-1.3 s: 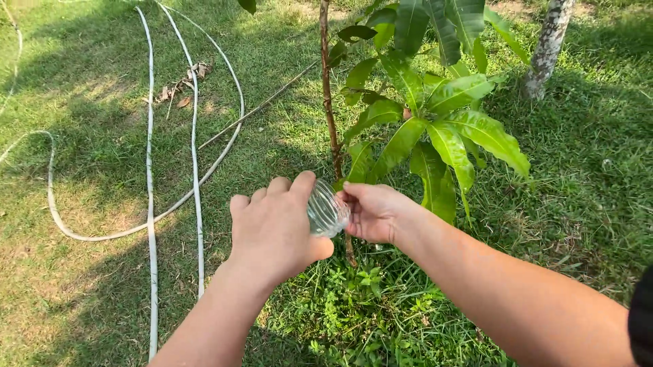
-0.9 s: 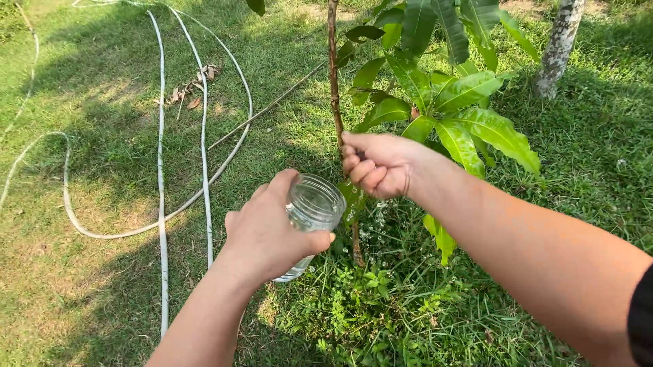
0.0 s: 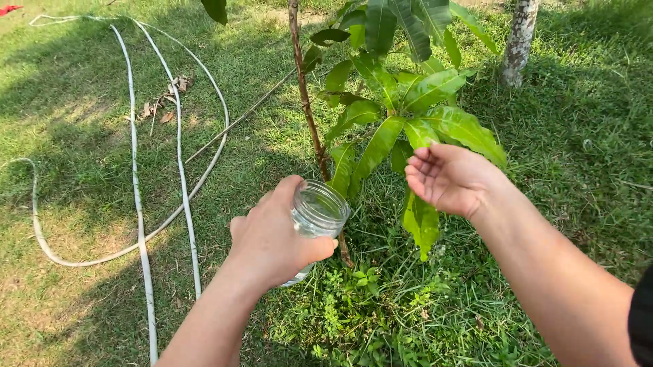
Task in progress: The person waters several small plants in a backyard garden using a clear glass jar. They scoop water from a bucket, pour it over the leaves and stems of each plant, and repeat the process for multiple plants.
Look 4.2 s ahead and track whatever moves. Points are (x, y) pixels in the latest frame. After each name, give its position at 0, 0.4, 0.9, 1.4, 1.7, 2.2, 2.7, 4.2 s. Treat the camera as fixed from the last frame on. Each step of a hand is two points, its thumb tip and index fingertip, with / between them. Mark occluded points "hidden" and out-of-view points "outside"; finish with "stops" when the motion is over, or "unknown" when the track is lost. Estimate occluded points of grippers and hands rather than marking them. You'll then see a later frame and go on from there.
clear glass jar: (313, 220) (323, 213) (283, 216) (288, 204) (294, 204) (267, 213) (296, 198) (221, 182)
left hand: (332, 245)/(303, 182) (332, 245)/(309, 182) (308, 235)/(265, 181) (301, 230)/(271, 172) (288, 232)/(276, 170) (290, 238)/(250, 179) (313, 228)/(280, 166) (231, 206)/(213, 158)
right hand: (429, 146)/(419, 152) (331, 197)/(335, 214) (303, 64)/(292, 78) (317, 155)/(309, 170) (311, 187)/(308, 203) (343, 75)/(329, 90) (425, 87)/(413, 94) (291, 138)/(280, 148)

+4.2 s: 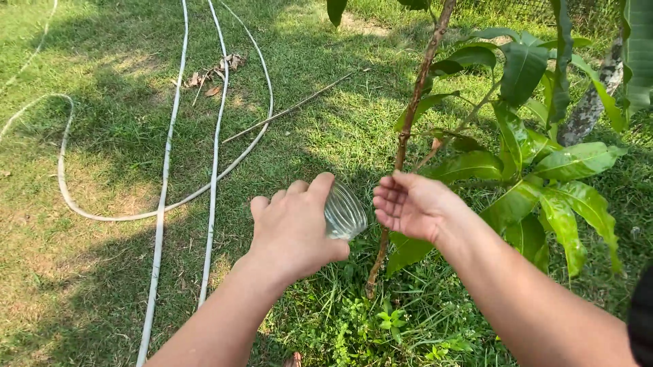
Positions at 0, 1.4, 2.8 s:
left hand: (348, 247)/(329, 181) (351, 258)/(327, 185) (359, 260)/(336, 177)
right hand: (399, 172)/(387, 180) (460, 43)/(437, 53) (440, 27)/(433, 35)

